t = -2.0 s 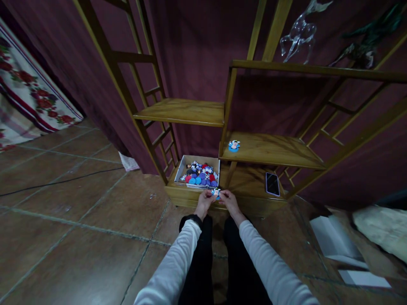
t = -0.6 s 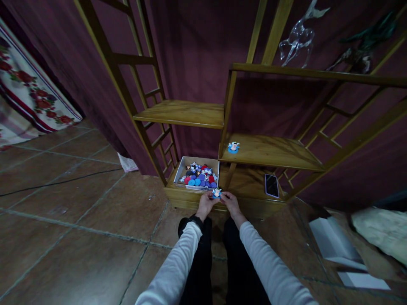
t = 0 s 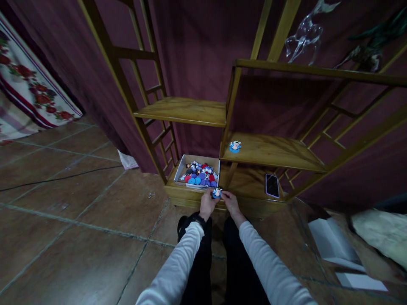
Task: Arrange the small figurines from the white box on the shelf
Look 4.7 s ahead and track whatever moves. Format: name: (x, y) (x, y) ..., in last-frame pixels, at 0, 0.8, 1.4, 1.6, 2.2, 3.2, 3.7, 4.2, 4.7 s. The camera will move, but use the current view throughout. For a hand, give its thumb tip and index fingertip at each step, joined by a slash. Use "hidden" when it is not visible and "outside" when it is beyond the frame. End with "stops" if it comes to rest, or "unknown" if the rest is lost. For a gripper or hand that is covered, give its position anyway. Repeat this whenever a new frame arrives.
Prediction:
small cow figurine with blue base: (217, 194) (215, 193) (216, 193) (215, 192) (218, 195) (220, 197) (232, 199) (249, 187) (249, 190)
left hand: (218, 200)/(216, 192) (218, 199)/(216, 192) (219, 199)/(216, 192) (217, 198)/(215, 191) (219, 201)/(216, 190) (222, 204)/(217, 195) (235, 205)/(228, 196) (254, 197)/(243, 187) (255, 200)/(243, 188)
right hand: (221, 194)/(220, 193) (222, 191)/(220, 192) (220, 193)/(220, 192) (219, 194)/(219, 192) (219, 196)/(219, 193) (223, 198)/(221, 194) (237, 203)/(234, 196) (257, 196)/(254, 188) (257, 198)/(253, 190)

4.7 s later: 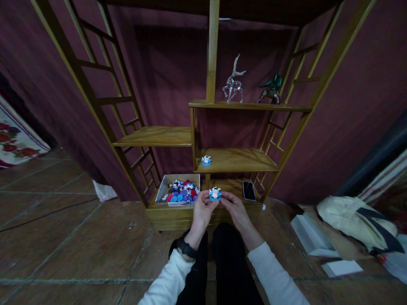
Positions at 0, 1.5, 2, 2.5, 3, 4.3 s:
small cow figurine with blue base: (215, 194) (216, 188) (216, 184) (208, 203) (206, 208) (210, 210)
left hand: (219, 201)/(211, 194) (220, 193)/(213, 187) (217, 192)/(214, 183) (211, 210)/(207, 201) (209, 215)/(205, 209) (204, 215)/(207, 209)
right hand: (221, 199)/(219, 194) (218, 190)/(217, 186) (217, 186)/(216, 182) (210, 205)/(210, 202) (209, 209)/(209, 207) (208, 214)/(208, 208)

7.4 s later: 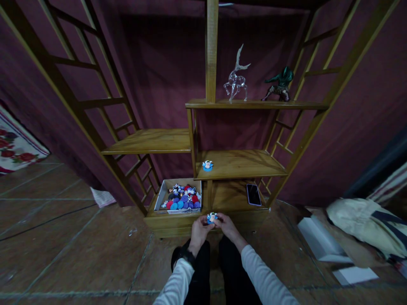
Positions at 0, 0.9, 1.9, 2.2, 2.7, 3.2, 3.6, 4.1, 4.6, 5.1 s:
left hand: (216, 224)/(211, 219) (211, 225)/(212, 217) (215, 225)/(219, 217) (213, 225)/(216, 219) (217, 223)/(214, 218) (217, 223)/(213, 219) (217, 224)/(212, 218) (217, 225)/(212, 221) (217, 224)/(210, 218) (217, 225)/(214, 216)

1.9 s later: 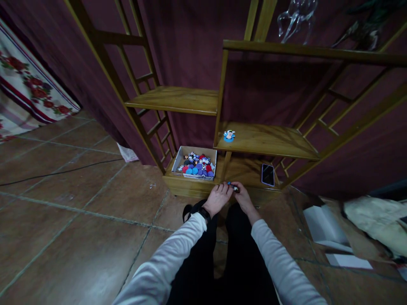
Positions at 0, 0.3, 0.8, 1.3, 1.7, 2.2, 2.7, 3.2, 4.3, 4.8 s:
small cow figurine with blue base: (233, 187) (231, 187) (228, 187) (228, 186) (226, 187) stops
left hand: (228, 193)/(232, 188) (226, 193)/(229, 188) (229, 192)/(226, 187) (229, 192)/(226, 189) (229, 193)/(225, 187) (230, 194)/(224, 190) (229, 193)/(223, 187) stops

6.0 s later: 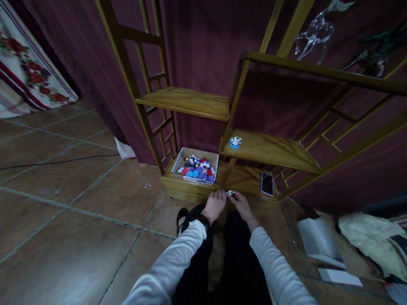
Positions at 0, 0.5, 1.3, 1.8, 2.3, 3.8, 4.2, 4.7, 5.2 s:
small cow figurine with blue base: (230, 194) (229, 195) (246, 174) (260, 137) hidden (236, 128) stops
left hand: (222, 198)/(224, 192) (223, 201)/(225, 196) (245, 181)/(242, 172) (248, 149)/(243, 136) (242, 142)/(234, 126) (242, 149)/(239, 129) (234, 191)/(246, 182) (215, 200)/(223, 189) (217, 198)/(220, 188)
right hand: (229, 197)/(227, 192) (228, 197)/(227, 193) (246, 177)/(243, 171) (257, 138)/(255, 136) unknown

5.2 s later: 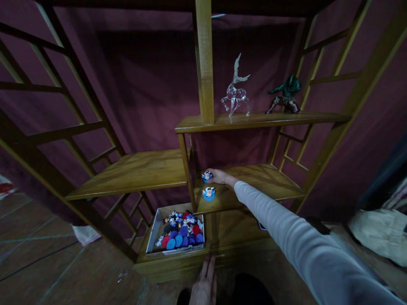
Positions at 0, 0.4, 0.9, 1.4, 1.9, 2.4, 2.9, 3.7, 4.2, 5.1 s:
left hand: (212, 278)/(213, 256) (210, 280)/(215, 257) (211, 282)/(215, 258) (212, 282)/(214, 258) (210, 283)/(214, 259) (210, 282)/(214, 259) (211, 283)/(214, 260) (208, 290)/(214, 263) (209, 292)/(214, 263) (210, 291)/(214, 267)
right hand: (208, 184)/(205, 175) (208, 185)/(205, 175) (208, 185)/(204, 174) (208, 185)/(204, 175) (207, 185)/(205, 171) (206, 185)/(204, 172) (207, 185)/(204, 173) (225, 190)/(224, 186) (209, 202)/(207, 187) (209, 181)/(208, 171)

